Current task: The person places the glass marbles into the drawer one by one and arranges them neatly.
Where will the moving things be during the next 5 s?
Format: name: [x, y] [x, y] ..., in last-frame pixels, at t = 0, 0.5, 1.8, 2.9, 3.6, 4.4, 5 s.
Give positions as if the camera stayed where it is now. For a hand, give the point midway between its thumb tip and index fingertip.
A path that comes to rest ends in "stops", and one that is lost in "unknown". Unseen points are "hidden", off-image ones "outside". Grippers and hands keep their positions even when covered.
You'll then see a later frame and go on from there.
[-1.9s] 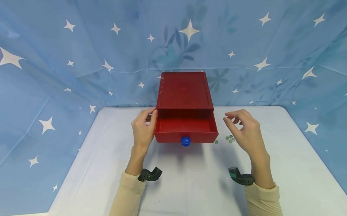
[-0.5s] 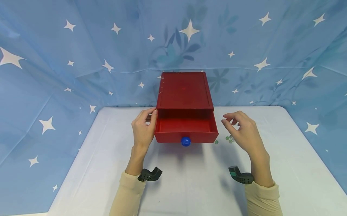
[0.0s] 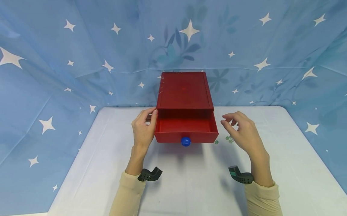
right hand: [227, 120] [227, 120] [223, 131] [216, 141] [213, 141] [212, 134] [211, 133]

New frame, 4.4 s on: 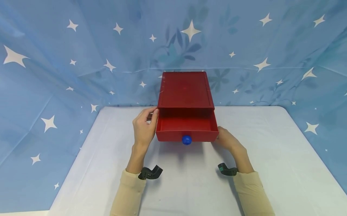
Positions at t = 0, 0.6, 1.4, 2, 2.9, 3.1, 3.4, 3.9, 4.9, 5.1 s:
right hand: [213, 133] [212, 133] [218, 132] [220, 128] [227, 120] [228, 119] [229, 118] [231, 117] [223, 119] [219, 121]

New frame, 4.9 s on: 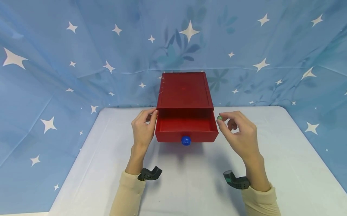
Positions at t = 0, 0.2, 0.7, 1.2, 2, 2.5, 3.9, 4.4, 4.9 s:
green glass marble: [220, 118] [215, 120] [209, 120] [204, 121] [204, 121] hidden hidden hidden hidden
right hand: [222, 119] [218, 121] [215, 123] [219, 121] [232, 117] [235, 116] [231, 120] stops

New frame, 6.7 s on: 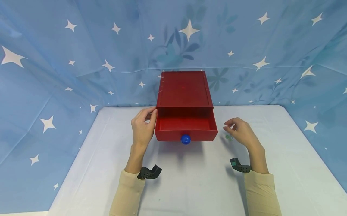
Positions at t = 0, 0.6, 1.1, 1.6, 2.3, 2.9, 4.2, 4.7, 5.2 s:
right hand: [229, 127] [229, 132] [229, 135] [230, 137] [230, 137] [230, 135] [230, 133] stops

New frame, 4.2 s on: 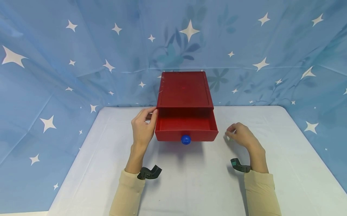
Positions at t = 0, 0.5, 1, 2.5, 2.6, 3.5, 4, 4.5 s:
green glass marble: hidden hidden hidden [228, 126] [227, 125] [229, 122] [229, 120] [229, 118]
right hand: [230, 133] [231, 132] [231, 131] [233, 126] [233, 126] [235, 123] [235, 121] [236, 119]

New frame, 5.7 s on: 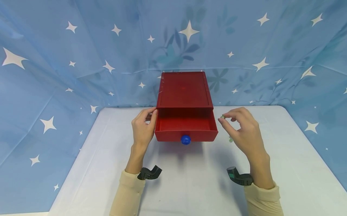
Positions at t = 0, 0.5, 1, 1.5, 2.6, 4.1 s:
green glass marble: [222, 118] [214, 121] [209, 128] hidden hidden hidden
right hand: [225, 119] [217, 123] [216, 124] [217, 124] [225, 121] [222, 124]

